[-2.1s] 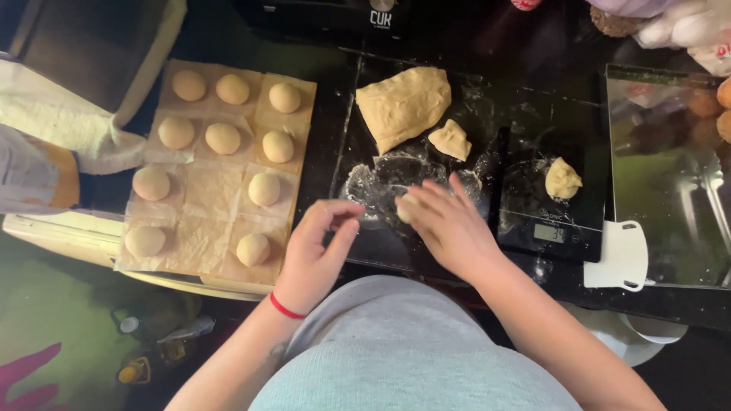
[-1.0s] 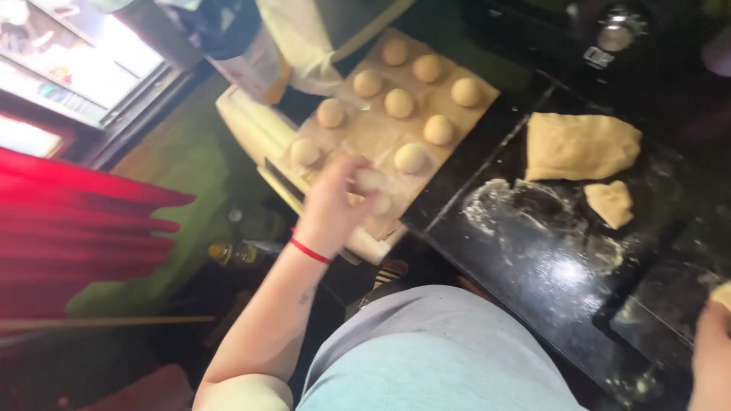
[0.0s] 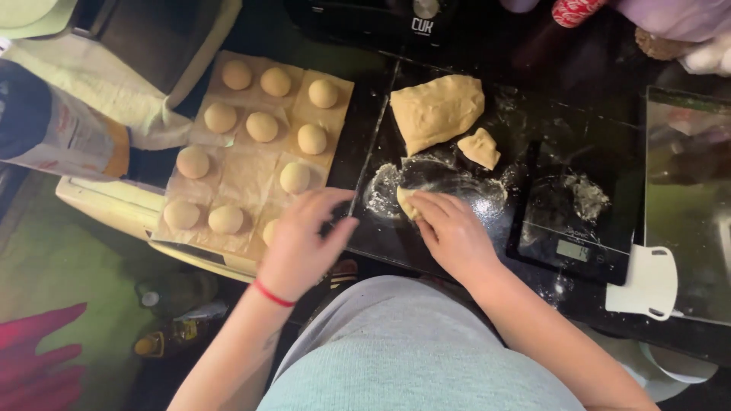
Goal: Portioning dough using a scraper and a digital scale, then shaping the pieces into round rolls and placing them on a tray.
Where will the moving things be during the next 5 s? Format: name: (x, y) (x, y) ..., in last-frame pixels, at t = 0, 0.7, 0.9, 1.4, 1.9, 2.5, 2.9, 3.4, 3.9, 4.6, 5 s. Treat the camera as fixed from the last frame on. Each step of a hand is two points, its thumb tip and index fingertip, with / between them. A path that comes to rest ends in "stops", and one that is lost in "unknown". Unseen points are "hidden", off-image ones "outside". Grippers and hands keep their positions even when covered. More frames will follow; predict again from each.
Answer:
small dough portion: (409, 202) (469, 215) (476, 210) (458, 203) (472, 202) (500, 184) (490, 185) (494, 191) (504, 182) (493, 190) (491, 191)
left hand: (351, 221)/(352, 195) (459, 204)/(454, 198) (462, 199)/(450, 202) (473, 207)/(475, 195) (481, 215)/(483, 202) (469, 196)/(459, 185) (467, 194)/(477, 179) (470, 201)/(488, 183) (472, 193)/(470, 179) (474, 201)/(480, 195) (472, 197)/(483, 201)
right hand: (416, 221)/(409, 201) (462, 227)/(474, 203) (478, 227)/(489, 208) (466, 230)/(495, 214) (476, 221)/(489, 213) (485, 215)/(500, 192) (460, 226)/(492, 198) (459, 226)/(476, 192) (480, 216)/(491, 192) (478, 214)/(480, 203) (474, 215)/(481, 202)

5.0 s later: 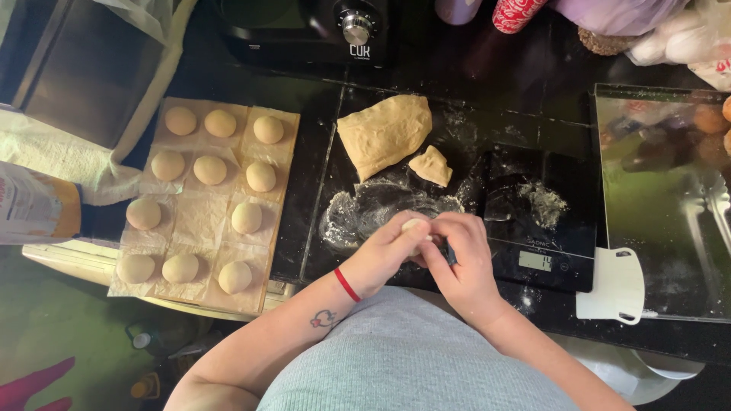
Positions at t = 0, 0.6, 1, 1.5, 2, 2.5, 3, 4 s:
small dough portion: (415, 227) (407, 239) (397, 247) (403, 249) (393, 268) (386, 249) hidden hidden
left hand: (423, 220)/(437, 222) (413, 216)/(426, 228) (404, 213)/(418, 230) (387, 226)/(423, 197) (406, 243)/(435, 243) (286, 275)/(316, 228) (281, 285)/(307, 258) (275, 289)/(287, 263)
right hand: (421, 242)/(426, 228) (411, 254)/(423, 230) (412, 253)/(433, 224) (413, 250)/(407, 225) (417, 252)/(391, 262) (381, 259)/(376, 234) (347, 272)/(339, 242) (310, 263)/(308, 230)

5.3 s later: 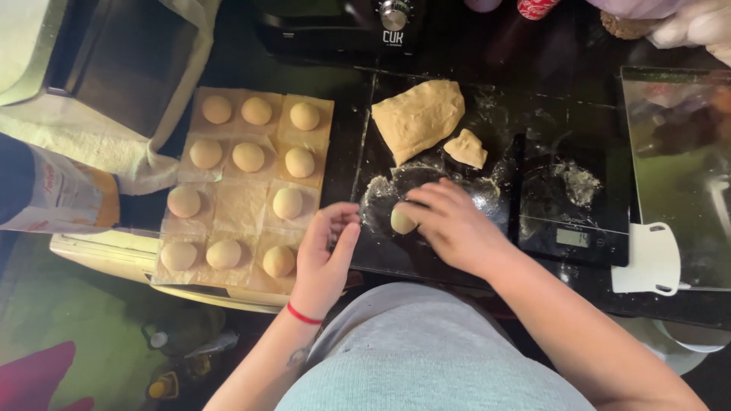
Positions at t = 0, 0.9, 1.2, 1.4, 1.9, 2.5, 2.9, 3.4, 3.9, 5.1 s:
small dough portion: (403, 219) (387, 219) (293, 200) (226, 187) (241, 199) stops
small dough portion: (465, 150) (421, 205) (447, 207) (431, 205) (443, 222) (465, 221) (464, 211) (462, 200) (480, 198) (477, 203)
left hand: (352, 226)/(354, 207) (389, 226)/(392, 205) (281, 229)/(268, 195) (246, 209)/(237, 183) (441, 239)/(433, 189) (455, 216)/(457, 211) (476, 228)/(470, 206) (470, 201)/(473, 187) (479, 204)/(459, 186) (463, 191)/(466, 184)
right hand: (413, 226)/(399, 208) (435, 218)/(424, 200) (456, 226)/(456, 192) (439, 215)/(434, 197) (453, 210)/(449, 205) (470, 245)/(470, 222) (470, 234)/(486, 208) (469, 216)/(479, 201) (493, 204)/(500, 185) (487, 206)/(489, 187)

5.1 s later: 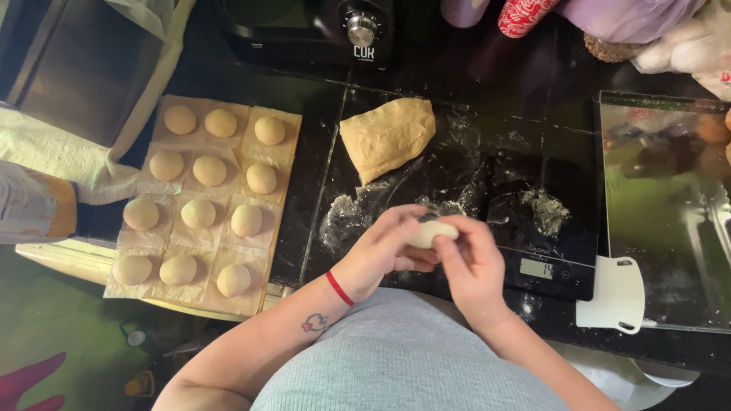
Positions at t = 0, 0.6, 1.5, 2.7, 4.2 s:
small dough portion: (432, 234) (408, 230) (407, 238) (411, 224) hidden
left hand: (417, 221)/(426, 211) (416, 221)/(428, 207) (408, 214)/(423, 223) (403, 212)/(429, 169) (273, 309)/(292, 268)
right hand: (441, 238)/(444, 218) (405, 262)/(426, 230) (418, 253)/(425, 234) (427, 232)/(410, 211) (332, 224)/(331, 195)

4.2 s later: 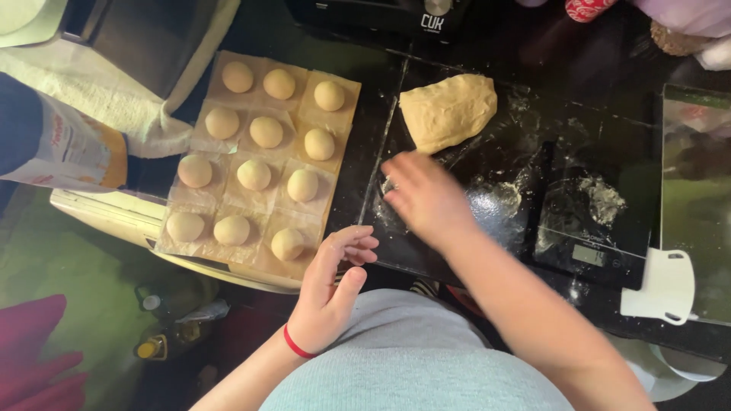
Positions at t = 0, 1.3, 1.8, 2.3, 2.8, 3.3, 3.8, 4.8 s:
small dough portion: hidden hidden hidden (443, 225) (442, 223) (500, 150) (533, 109) (531, 111)
white plastic dough scraper: (661, 287) (661, 287) (661, 287) (661, 287) (661, 287) (661, 287) (666, 277) (636, 265)
left hand: (358, 268)/(368, 231) (368, 289)/(373, 268) (380, 269)/(388, 253) (388, 228)/(395, 217) (437, 234)/(453, 211) (507, 152)/(504, 128) (533, 128)/(546, 97) (446, 224)/(447, 206)
right hand: (388, 194)/(386, 166) (381, 250)/(372, 229) (381, 255)/(382, 243) (488, 237)/(493, 206) (678, 321)/(697, 305) (688, 318)/(711, 299) (657, 280)/(704, 268) (650, 277)/(683, 245)

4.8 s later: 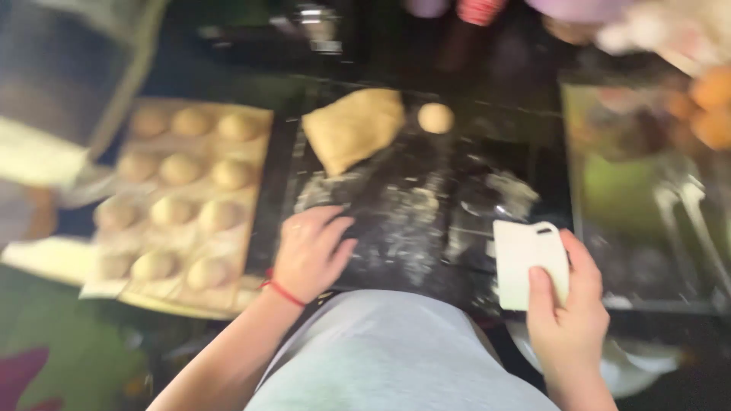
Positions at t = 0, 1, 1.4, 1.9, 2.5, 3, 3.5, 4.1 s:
white plastic dough scraper: (530, 264) (346, 182) (336, 109) (321, 183) (511, 254) (433, 214) (528, 256) (395, 207)
long dough strip: hidden (289, 146) (289, 146) (282, 176) (397, 207) (383, 210) (414, 194) (389, 217)
left hand: (352, 240)/(351, 222) (344, 241)/(326, 211) (322, 218)/(303, 188) (302, 177)/(285, 175) (395, 221)/(385, 190) (385, 225)/(363, 188) (401, 214)/(411, 203) (374, 240)/(366, 213)
right hand: (540, 275)/(571, 239) (350, 187)/(347, 147) (340, 111)/(337, 71) (326, 184)/(331, 143) (523, 263)/(559, 231) (438, 221)/(459, 176) (535, 264)/(572, 229) (406, 221)/(401, 183)

